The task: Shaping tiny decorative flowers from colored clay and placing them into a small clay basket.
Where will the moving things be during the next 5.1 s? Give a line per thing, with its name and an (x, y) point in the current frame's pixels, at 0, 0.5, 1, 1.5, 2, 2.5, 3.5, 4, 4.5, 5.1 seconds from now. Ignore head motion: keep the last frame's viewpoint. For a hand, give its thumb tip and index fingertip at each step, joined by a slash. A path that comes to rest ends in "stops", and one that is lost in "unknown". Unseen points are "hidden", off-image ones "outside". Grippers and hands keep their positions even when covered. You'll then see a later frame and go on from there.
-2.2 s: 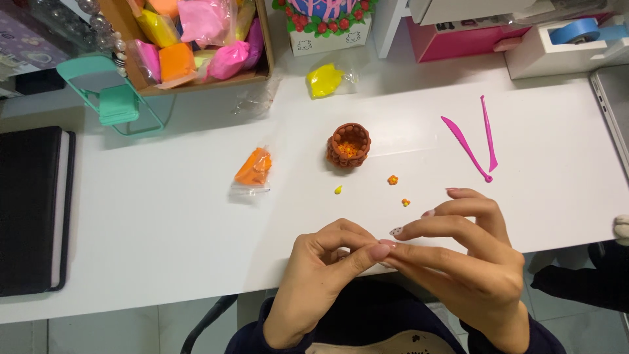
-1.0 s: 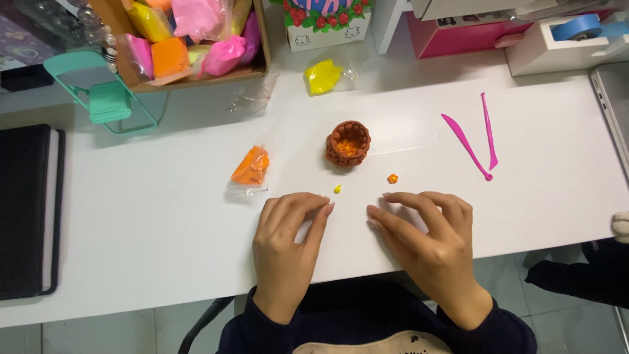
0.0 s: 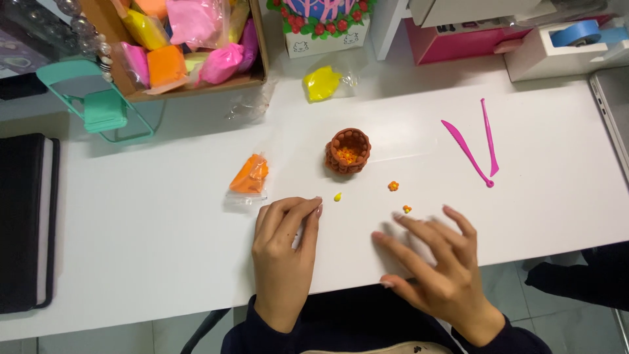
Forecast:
tiny orange clay ball: hidden (385, 235) (400, 223) (415, 212) (414, 213) (412, 210) hidden hidden hidden hidden
tiny orange clay ball: hidden hidden hidden hidden hidden hidden hidden (357, 219) (368, 221) (380, 224)
left hand: (314, 209)/(319, 200) (315, 211)/(319, 203) (317, 209)/(320, 202) (317, 209)/(321, 202) (318, 209)/(322, 203) (318, 210)/(323, 202) (354, 222)/(354, 206) (356, 228)/(359, 202) (306, 223)/(301, 207) (307, 224)/(301, 207)
right hand: (378, 281)/(377, 234) (429, 270)/(406, 231) (399, 243)/(394, 230) (423, 213)/(427, 209) (457, 229)/(431, 207) (456, 244)/(421, 210) (452, 251)/(423, 212) (393, 266)/(399, 244) (368, 290)/(383, 259) (428, 275)/(431, 266)

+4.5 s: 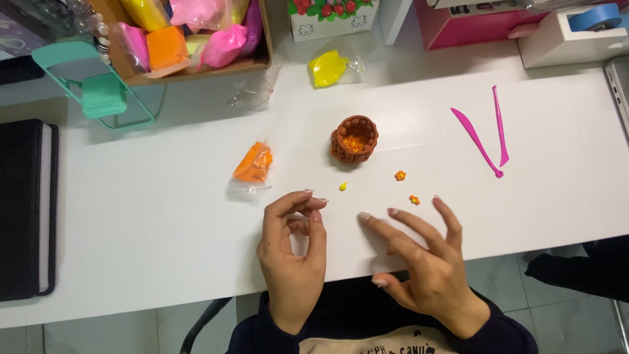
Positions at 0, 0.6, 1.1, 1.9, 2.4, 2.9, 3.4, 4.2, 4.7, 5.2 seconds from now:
tiny orange clay ball: (373, 213) (386, 215) (386, 215) (386, 215) (386, 215) (386, 215) (386, 215) hidden hidden hidden
left hand: (312, 214)/(308, 197) (314, 215)/(308, 197) (416, 266)/(383, 226) (434, 247)/(406, 204) (433, 239)/(403, 197) (443, 241)/(417, 196) (448, 244)/(427, 201) (441, 241)/(414, 199) (441, 238)/(413, 198) (445, 236)/(421, 195)
right hand: (377, 282)/(391, 251) (438, 268)/(441, 259) (488, 263)/(481, 249) (500, 254)/(489, 245) (495, 253)/(484, 241) (494, 250)/(482, 239) (490, 247)/(479, 235) stops

